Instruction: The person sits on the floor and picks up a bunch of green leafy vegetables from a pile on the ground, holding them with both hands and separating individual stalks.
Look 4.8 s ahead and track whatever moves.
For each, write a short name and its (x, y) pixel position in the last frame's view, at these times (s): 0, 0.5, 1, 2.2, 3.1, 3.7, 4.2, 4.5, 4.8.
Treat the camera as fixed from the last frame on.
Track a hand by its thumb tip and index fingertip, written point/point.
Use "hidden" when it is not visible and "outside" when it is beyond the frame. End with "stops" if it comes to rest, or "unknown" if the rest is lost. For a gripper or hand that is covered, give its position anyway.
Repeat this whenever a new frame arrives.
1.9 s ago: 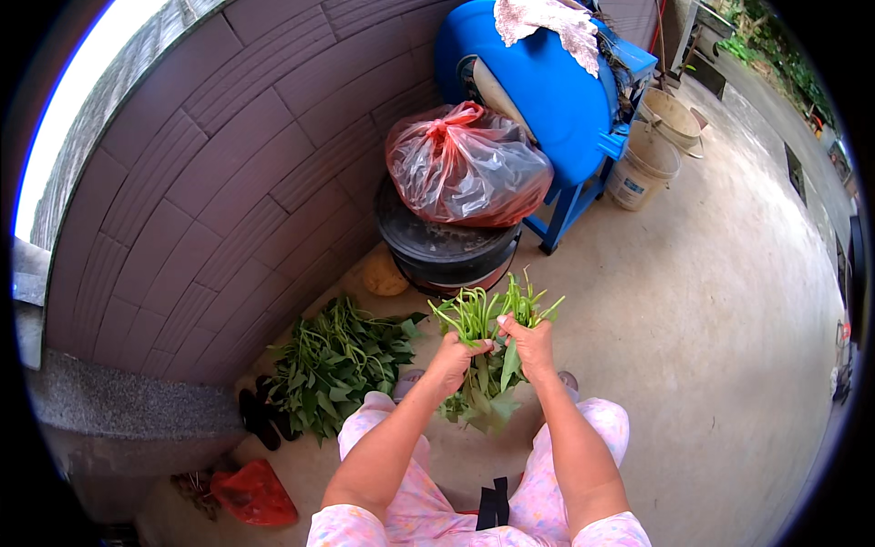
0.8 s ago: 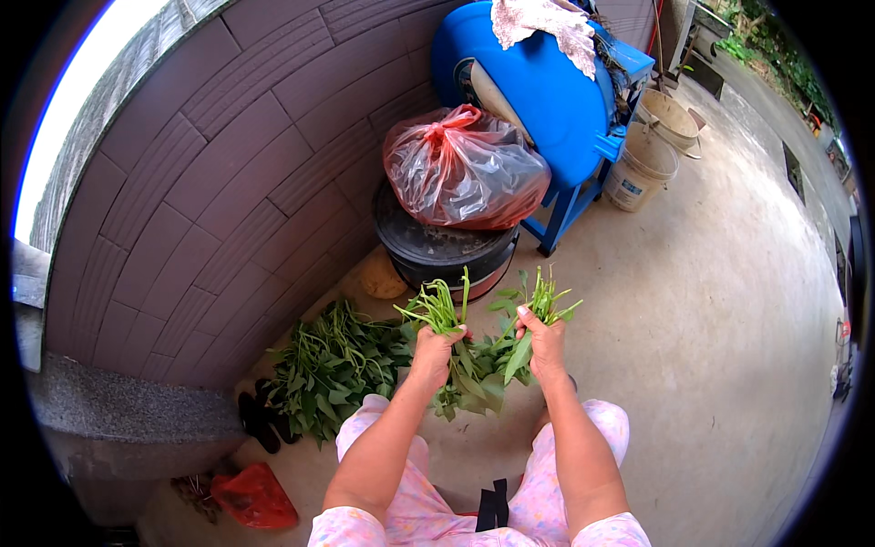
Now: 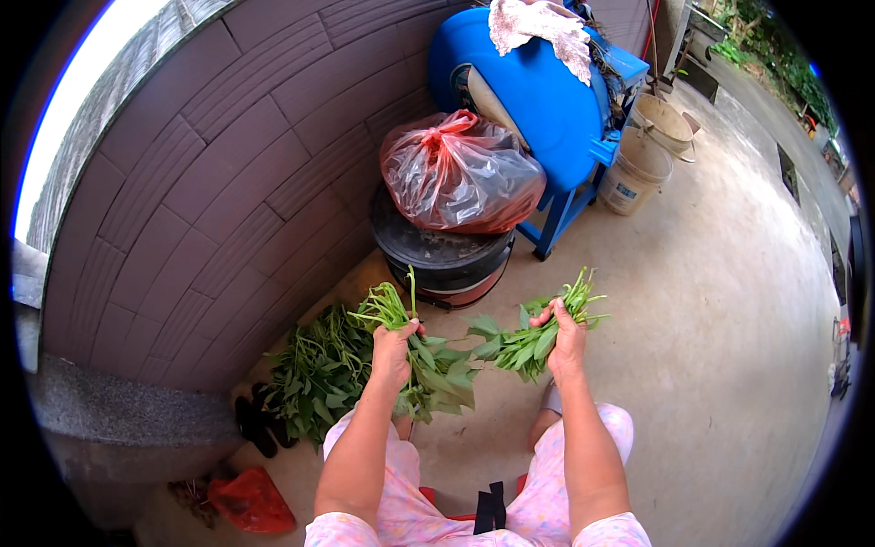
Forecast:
bunch of leafy green stalks: (417, 350) (430, 355) (449, 357) (445, 346) (424, 351) (459, 359) (459, 358) (423, 350) (427, 351)
bunch of leafy green stalks: (544, 328) (542, 332) (516, 330) (530, 331) (542, 331) (511, 334) (516, 332) (544, 330) (538, 331)
left hand: (415, 321)/(415, 316) (430, 323)/(429, 320) (456, 330)/(455, 327) (452, 327)/(450, 326) (421, 320)/(421, 322) (473, 338)/(473, 343) (473, 336)/(475, 339) (428, 321)/(429, 324) (426, 320)/(429, 323)
right hand: (557, 299)/(554, 304) (536, 310)/(535, 311) (501, 318)/(502, 322) (516, 314)/(523, 318) (534, 309)/(538, 310) (493, 322)/(498, 322) (499, 319)/(503, 323) (546, 301)/(547, 303) (541, 304)/(544, 306)

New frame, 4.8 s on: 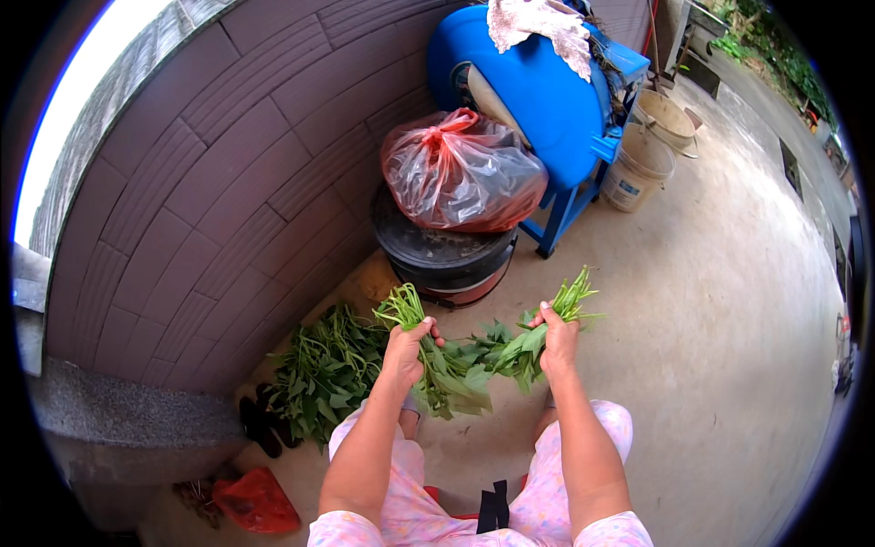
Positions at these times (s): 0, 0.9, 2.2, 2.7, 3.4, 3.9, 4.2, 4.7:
bunch of leafy green stalks: (431, 350) (455, 357) (422, 342) (408, 339) (452, 351) (470, 357) (458, 351) (454, 351)
bunch of leafy green stalks: (541, 330) (508, 336) (534, 329) (544, 328) (520, 331) (512, 337) (517, 333) (518, 332)
left hand: (429, 320)/(433, 322) (457, 335)/(470, 326) (413, 313)/(413, 305) (403, 315)/(401, 307) (454, 327)/(450, 320) (484, 337)/(484, 329) (472, 330)/(470, 324) (467, 328)/(465, 323)
right hand: (544, 302)/(548, 305) (487, 329)/(491, 329) (531, 307)/(531, 309) (555, 298)/(553, 302) (505, 316)/(510, 319) (494, 321)/(498, 322) (502, 318)/(504, 320) (514, 315)/(505, 317)

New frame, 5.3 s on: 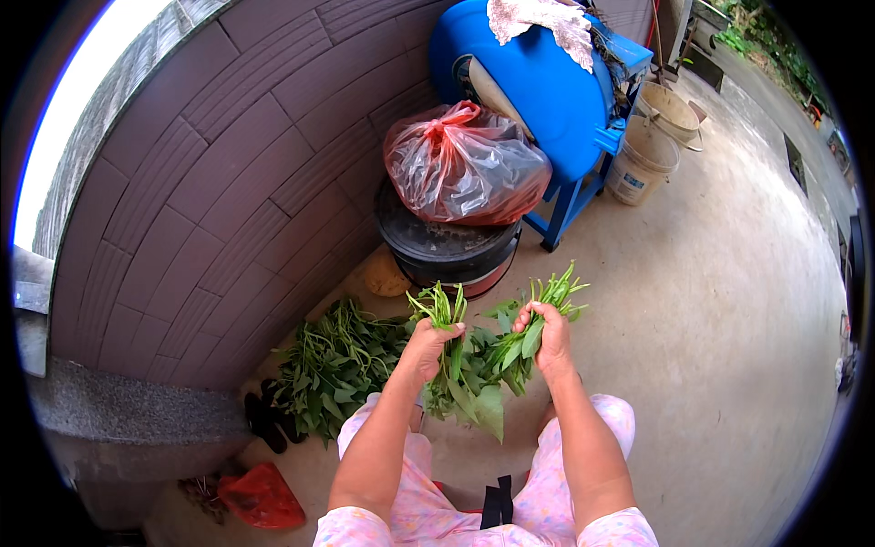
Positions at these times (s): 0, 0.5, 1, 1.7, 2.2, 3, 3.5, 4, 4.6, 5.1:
bunch of leafy green stalks: (453, 356) (457, 381) (446, 357) (466, 353) (467, 356) (431, 349) (452, 354) (469, 354) (474, 354) (450, 345)
bunch of leafy green stalks: (532, 325) (534, 327) (564, 325) (524, 327) (521, 327) (551, 329) (523, 330) (517, 334) (516, 337) (539, 329)
left hand: (460, 325)/(459, 323) (469, 351)/(462, 345) (456, 332)/(452, 330) (484, 339)/(478, 332) (485, 339)/(482, 333) (431, 312)/(430, 315) (446, 343)/(458, 317) (480, 333)/(483, 323) (490, 336)/(496, 325) (449, 313)/(450, 310)
right hand: (536, 303)/(531, 309) (551, 299)/(544, 304) (567, 299)/(577, 294) (503, 313)/(510, 311) (501, 317)/(509, 312) (549, 300)/(555, 302) (507, 317)/(510, 318) (496, 320)/(501, 318) (494, 324)/(498, 323) (528, 306)/(534, 308)

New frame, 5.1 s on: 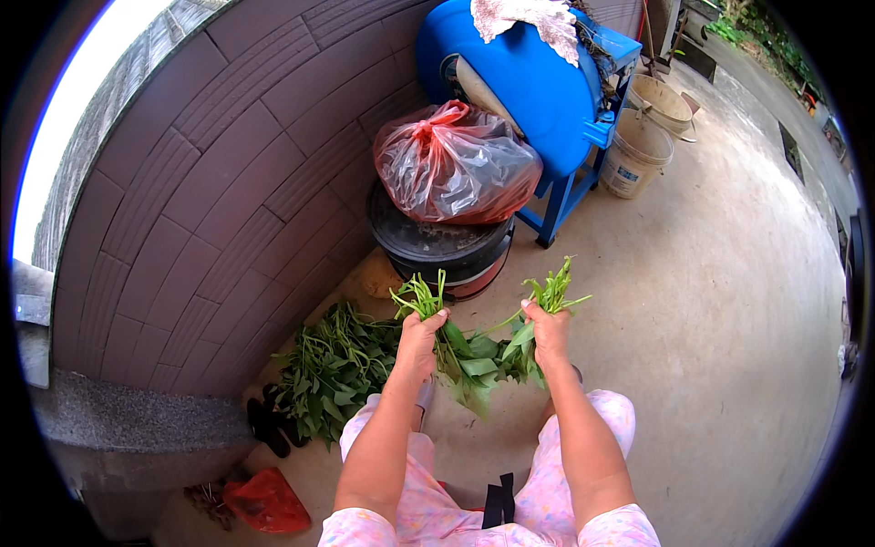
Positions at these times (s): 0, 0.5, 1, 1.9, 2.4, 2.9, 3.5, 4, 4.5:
bunch of leafy green stalks: (446, 345) (423, 345) (429, 347) (466, 356) (468, 353) (457, 351) (451, 350) (445, 345) (442, 346)
bunch of leafy green stalks: (535, 325) (539, 321) (537, 323) (508, 330) (509, 333) (518, 332) (518, 334) (517, 337) (528, 333)
left hand: (444, 312)/(446, 309) (422, 313)/(421, 311) (426, 314)/(424, 314) (473, 325)/(474, 321) (478, 325)/(479, 320) (466, 320)/(465, 319) (457, 319)/(453, 318) (446, 316)/(444, 317) (448, 318)/(445, 318)
right hand: (523, 303)/(529, 305) (537, 294)/(544, 294) (534, 296)/(533, 296) (486, 319)/(493, 314) (489, 322)/(494, 318) (506, 313)/(506, 314) (502, 318)/(506, 322) (499, 322)/(503, 328) (520, 304)/(527, 311)

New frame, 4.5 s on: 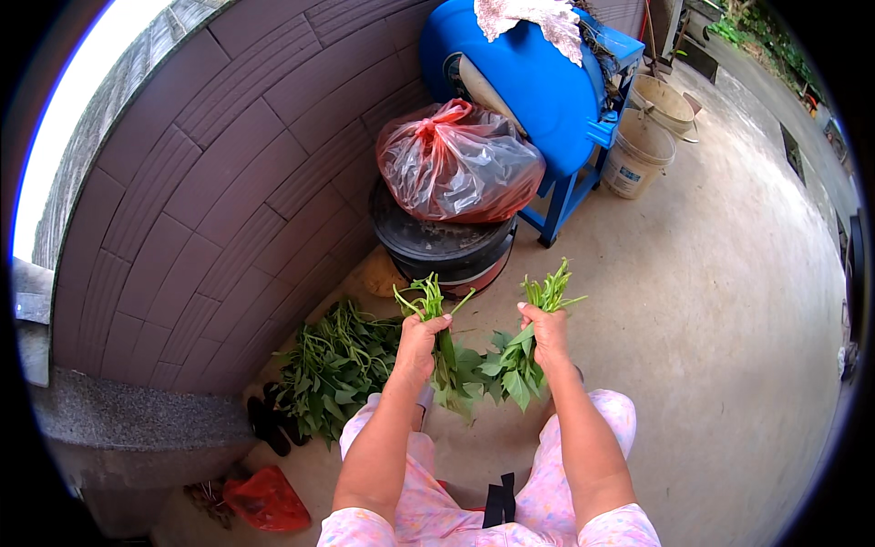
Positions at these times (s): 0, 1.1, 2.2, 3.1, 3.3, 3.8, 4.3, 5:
bunch of leafy green stalks: (444, 345) (445, 348) (458, 343) (432, 340) (437, 341) (461, 348) (473, 351) (472, 351)
bunch of leafy green stalks: (530, 332) (527, 329) (530, 325) (538, 324) (535, 324) (520, 327) (517, 329) (512, 331)
left hand: (451, 317)/(448, 317) (442, 317)/(442, 315) (466, 316)/(465, 316) (423, 313)/(430, 308) (428, 320)/(440, 308) (463, 326)/(471, 313) (484, 332)/(485, 319) (484, 331)/(487, 320)
right hand: (522, 304)/(530, 310) (513, 304)/(518, 303) (516, 304)/(518, 304) (535, 294)/(542, 298) (532, 297)/(537, 303) (503, 312)/(507, 309) (497, 316)/(503, 310) (491, 322)/(498, 312)

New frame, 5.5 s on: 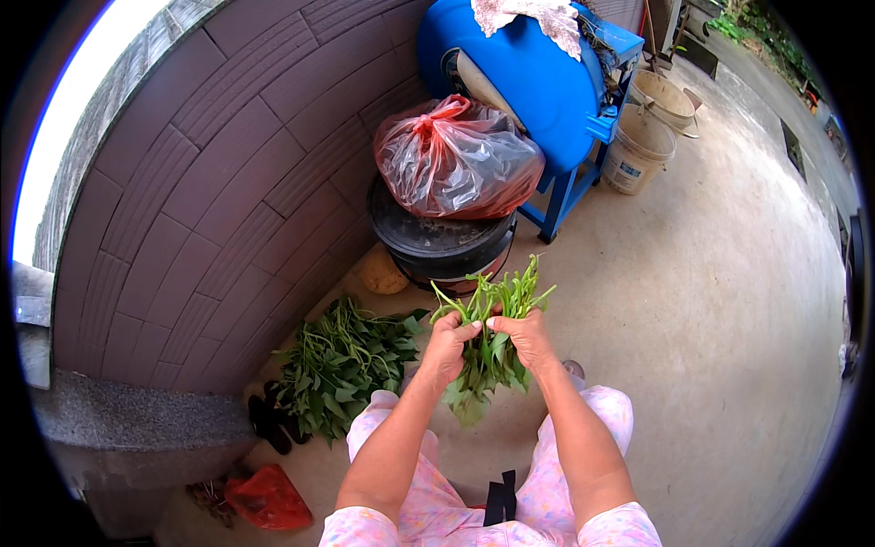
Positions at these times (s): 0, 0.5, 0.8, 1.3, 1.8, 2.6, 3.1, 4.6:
bunch of leafy green stalks: (468, 346) (463, 339) (463, 340) (430, 332) (421, 329) (461, 336) (470, 338) (416, 325)
bunch of leafy green stalks: (511, 327) (519, 325) (515, 326) (530, 328) (525, 339) (512, 329) (510, 330) (524, 334)
left hand: (479, 322)/(482, 314) (474, 317)/(470, 316) (471, 321)/(467, 321) (432, 303)/(431, 307) (428, 308)/(426, 313) (477, 319)/(473, 316) (489, 324)/(484, 318) (417, 312)/(422, 307)
right hand: (490, 321)/(495, 307) (510, 315)/(510, 306) (505, 316)/(504, 314) (525, 307)/(525, 300) (525, 309)/(524, 307) (490, 310)/(498, 306) (492, 311)/(496, 303) (518, 299)/(526, 297)

